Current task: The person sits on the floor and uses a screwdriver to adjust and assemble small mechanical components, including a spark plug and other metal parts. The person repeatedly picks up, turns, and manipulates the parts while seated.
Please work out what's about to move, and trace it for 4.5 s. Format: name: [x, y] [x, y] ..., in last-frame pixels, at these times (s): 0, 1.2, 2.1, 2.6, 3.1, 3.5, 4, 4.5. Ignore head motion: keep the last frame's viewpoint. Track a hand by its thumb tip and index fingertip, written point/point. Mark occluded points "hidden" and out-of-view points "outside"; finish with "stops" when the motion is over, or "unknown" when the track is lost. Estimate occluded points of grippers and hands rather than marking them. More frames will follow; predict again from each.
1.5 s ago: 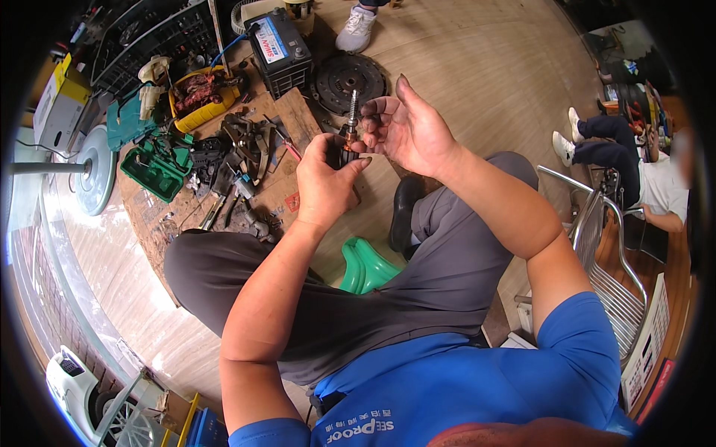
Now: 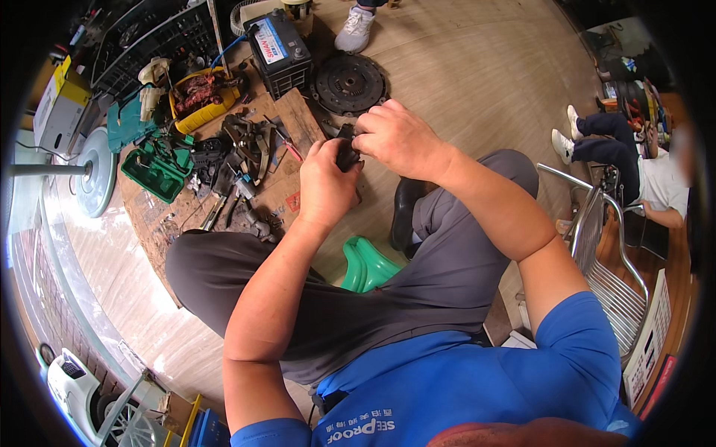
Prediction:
small motor armature with metal shaft and copper windings: [347, 152] [349, 158] [341, 146] [334, 146] [341, 145] [332, 150] [325, 138] [310, 136]
left hand: [358, 164]/[346, 143] [352, 170]/[349, 149] [357, 157]/[343, 138] [346, 153]/[333, 138] [353, 155]/[336, 129] [347, 159]/[328, 123] [334, 143]/[328, 129] [302, 134]/[309, 132]
right hand: [368, 149]/[368, 149] [367, 157]/[368, 151] [380, 129]/[377, 121] [386, 120]/[382, 116] [357, 156]/[347, 126] [343, 155]/[343, 143] [355, 106]/[349, 111] [335, 141]/[332, 147]

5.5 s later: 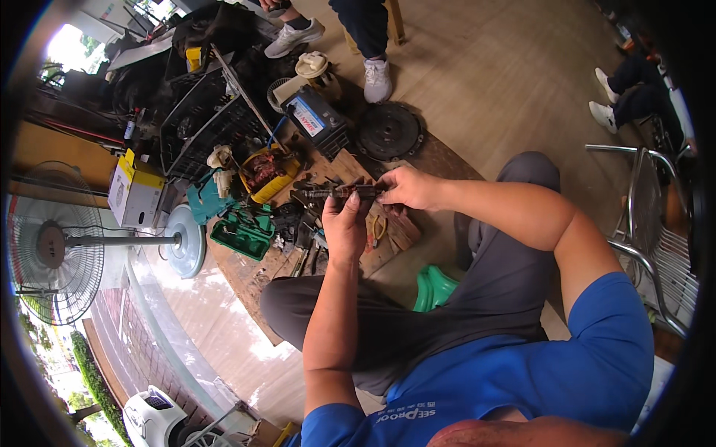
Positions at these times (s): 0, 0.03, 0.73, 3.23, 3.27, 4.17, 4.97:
small motor armature with metal shaft and copper windings: [350, 193] [351, 193] [349, 194] [307, 186] [307, 186] [372, 199] [360, 199]
left hand: [353, 195]/[351, 182] [352, 195]/[351, 182] [363, 201]/[354, 185] [312, 185]/[310, 177] [314, 185]/[313, 177] [381, 205]/[376, 192] [373, 202]/[362, 194]
right hand: [376, 200]/[375, 202] [377, 198]/[376, 201] [396, 161]/[393, 158] [410, 143]/[405, 139] [413, 144]/[406, 139] [394, 177]/[387, 172] [385, 178]/[384, 170]

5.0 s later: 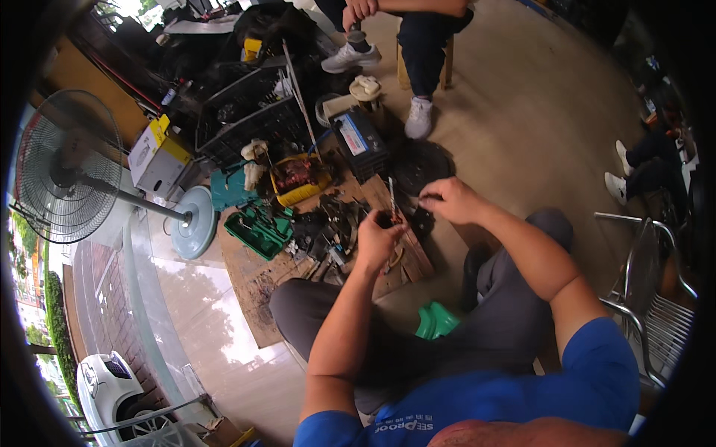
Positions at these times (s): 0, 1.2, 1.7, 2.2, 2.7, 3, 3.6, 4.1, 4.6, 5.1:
small motor armature with metal shaft and copper windings: [393, 219] [340, 204] [397, 216] [381, 220] [319, 212] [302, 210] [392, 221] [382, 217] stops
left hand: [405, 224]/[395, 216] [349, 204]/[345, 196] [405, 224]/[404, 210] [393, 228]/[384, 218] [304, 204]/[312, 196] [297, 207]/[297, 199] [399, 234]/[397, 218] [377, 225]/[377, 203] [377, 229]/[375, 204] [379, 232]/[373, 202]
right hand: [423, 204]/[422, 198] [441, 201]/[438, 183] [424, 227]/[414, 218] [427, 209]/[426, 208] [427, 213]/[426, 213] [428, 210]/[425, 200] [417, 235]/[411, 230] [419, 227]/[417, 226] [421, 224]/[420, 218] [419, 223]/[419, 215]

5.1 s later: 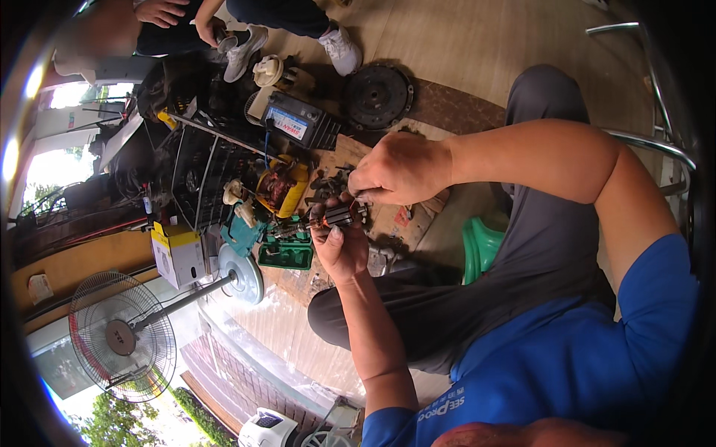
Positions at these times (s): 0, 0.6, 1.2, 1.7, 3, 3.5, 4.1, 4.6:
small motor armature with metal shaft and copper windings: [335, 217] [327, 222] [341, 198] [335, 201] [295, 235] [352, 194] [362, 195] [326, 203]
left hand: [339, 235]/[317, 207] [348, 229]/[319, 204] [361, 202]/[347, 193] [358, 196]/[337, 195] [296, 227]/[296, 222] [357, 200]/[349, 185] [378, 199]/[364, 189] [340, 201]/[330, 192]
right hand: [371, 199]/[365, 191] [368, 195]/[370, 187] [373, 166]/[373, 157] [374, 161]/[368, 157] [395, 141]/[371, 118] [381, 195]/[357, 189] [382, 163]/[372, 165] [381, 166]/[377, 163]

